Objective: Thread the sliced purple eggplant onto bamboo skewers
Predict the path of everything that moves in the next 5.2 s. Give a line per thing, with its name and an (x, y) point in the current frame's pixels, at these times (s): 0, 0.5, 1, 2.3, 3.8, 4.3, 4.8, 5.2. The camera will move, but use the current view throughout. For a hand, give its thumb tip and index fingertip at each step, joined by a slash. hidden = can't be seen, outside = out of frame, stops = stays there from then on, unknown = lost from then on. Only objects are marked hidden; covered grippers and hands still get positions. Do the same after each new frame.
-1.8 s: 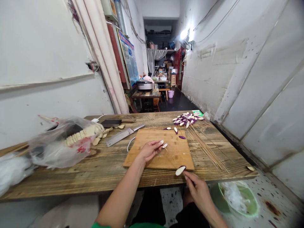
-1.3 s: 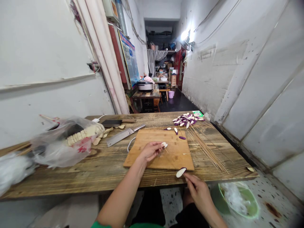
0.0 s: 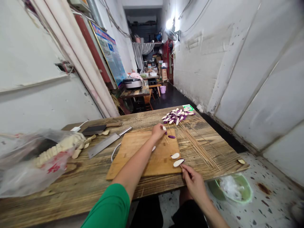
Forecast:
bamboo skewer with eggplant: (179, 163) (171, 170) (167, 174) (167, 174) (175, 161) stops
oval eggplant slice: (175, 156) (167, 162) (163, 166) (163, 166) (173, 154) stops
purple-edged eggplant slice: (164, 129) (156, 140) (150, 143) (150, 142) (171, 150) stops
left hand: (166, 132)/(165, 128) (156, 140)/(156, 138) (150, 143)/(150, 142) (149, 143)/(148, 143) (158, 128)/(155, 128) unknown
right hand: (183, 169)/(180, 165) (176, 177)/(173, 172) (171, 181)/(167, 176) (173, 181)/(168, 176) (179, 167)/(176, 164) stops

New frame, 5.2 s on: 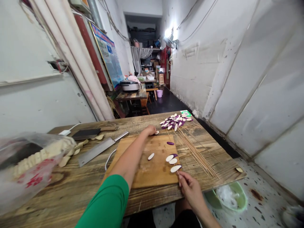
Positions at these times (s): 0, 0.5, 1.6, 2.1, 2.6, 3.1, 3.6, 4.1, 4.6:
bamboo skewer with eggplant: (176, 168) (170, 177) (168, 190) (169, 191) (169, 180) (164, 174) (166, 172) (161, 172) (166, 171)
oval eggplant slice: (173, 161) (166, 169) (164, 181) (164, 182) (166, 172) (163, 166) (165, 166) (161, 166) (164, 164)
purple-edged eggplant slice: (171, 157) (164, 164) (161, 177) (161, 178) (163, 167) (162, 162) (164, 162) (159, 162) (162, 158)
small eggplant slice: (157, 132) (148, 144) (147, 156) (149, 159) (159, 165) (160, 159) (162, 159) (158, 159) (162, 155)
left hand: (158, 131)/(156, 130) (148, 145)/(149, 143) (147, 157)/(147, 154) (149, 160)/(149, 157) (156, 162)/(157, 160) (172, 174)/(170, 172) (167, 169)/(167, 166) (162, 160)/(162, 159) (167, 165)/(166, 163)
right hand: (179, 175)/(175, 172) (174, 184)/(170, 180) (174, 200)/(169, 194) (175, 200)/(169, 195) (174, 190)/(170, 184) (166, 181)/(163, 184) (167, 184)/(164, 182) (164, 186)/(160, 183) (167, 182)/(163, 180)

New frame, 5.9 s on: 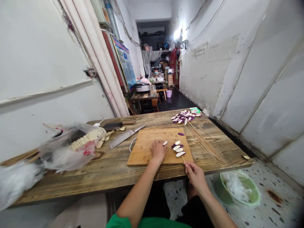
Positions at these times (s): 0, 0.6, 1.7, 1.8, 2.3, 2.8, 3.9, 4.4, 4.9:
bamboo skewer with eggplant: (181, 154) (179, 161) (179, 161) (179, 161) (180, 162) (188, 149) (195, 154) (180, 158) (181, 159)
oval eggplant slice: (179, 150) (177, 157) (177, 157) (177, 157) (178, 157) (187, 145) (194, 150) (178, 154) (179, 154)
purple-edged eggplant slice: (178, 147) (175, 154) (174, 154) (174, 154) (176, 154) (186, 142) (193, 146) (176, 150) (177, 152)
small eggplant slice: (177, 143) (172, 150) (172, 150) (172, 150) (173, 150) (186, 138) (192, 142) (174, 146) (175, 147)
small pale eggplant slice: (165, 143) (167, 140) (167, 139) (167, 139) (168, 140) (185, 134) (193, 138) (173, 143) (173, 143)
small purple eggplant slice: (181, 134) (181, 134) (181, 134) (181, 134) (181, 134) hidden (176, 134) (167, 139) (169, 140)
left hand: (165, 145)/(164, 143) (165, 141)/(165, 141) (165, 141)/(165, 141) (165, 141)/(165, 141) (168, 142)/(167, 143) (161, 139)/(162, 139) (178, 137)/(178, 136) (168, 141)/(167, 138) (169, 140)/(169, 138)
right hand: (185, 162)/(182, 164) (186, 172)/(182, 171) (187, 172)/(183, 170) (187, 172)/(183, 170) (187, 172)/(183, 170) (191, 159)/(187, 157) (199, 165)/(194, 163) (186, 168)/(181, 168) (186, 168)/(183, 168)

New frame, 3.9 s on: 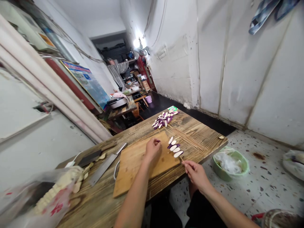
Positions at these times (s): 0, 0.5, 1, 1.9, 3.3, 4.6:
bamboo skewer with eggplant: (178, 154) (165, 164) (167, 165) (166, 166) stops
oval eggplant slice: (176, 150) (163, 161) (164, 161) (163, 163) stops
purple-edged eggplant slice: (174, 147) (161, 158) (161, 159) (160, 160) stops
small eggplant slice: (172, 143) (158, 155) (158, 155) (158, 157) stops
small pale eggplant slice: (171, 140) (155, 152) (155, 152) (155, 154) (152, 156) (152, 155)
small purple eggplant slice: (157, 141) (149, 150) (151, 150) (150, 150) (148, 151) (146, 153)
left hand: (161, 143)/(160, 142) (152, 151)/(150, 148) (151, 150)/(151, 148) (151, 150)/(152, 150) (148, 151)/(146, 151) (147, 151)/(144, 155)
right hand: (184, 163)/(181, 163) (173, 173)/(170, 173) (173, 173)/(172, 173) (172, 174)/(171, 174) stops

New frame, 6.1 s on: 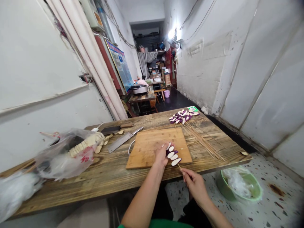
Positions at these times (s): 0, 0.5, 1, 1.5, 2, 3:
bamboo skewer with eggplant: (176, 161) (180, 150) (190, 132) (185, 115) (187, 116) hidden
oval eggplant slice: (174, 157) (179, 146) (189, 129) hidden hidden hidden
purple-edged eggplant slice: (172, 154) (178, 143) (186, 127) hidden hidden hidden
small eggplant slice: (170, 149) (176, 140) (185, 123) hidden hidden hidden
small pale eggplant slice: (169, 146) (173, 138) hidden hidden hidden hidden
small purple eggplant slice: (167, 145) (171, 137) hidden hidden hidden hidden
left hand: (169, 142)/(170, 144) (160, 142)/(164, 143) (166, 158)/(166, 156) (172, 127)/(171, 125) (188, 117)/(182, 122) (188, 117)/(189, 120)
right hand: (182, 172)/(179, 170) (186, 161)/(182, 159) (199, 143)/(195, 142) (186, 118)/(186, 119) (195, 119)/(193, 119) (190, 119)/(189, 122)

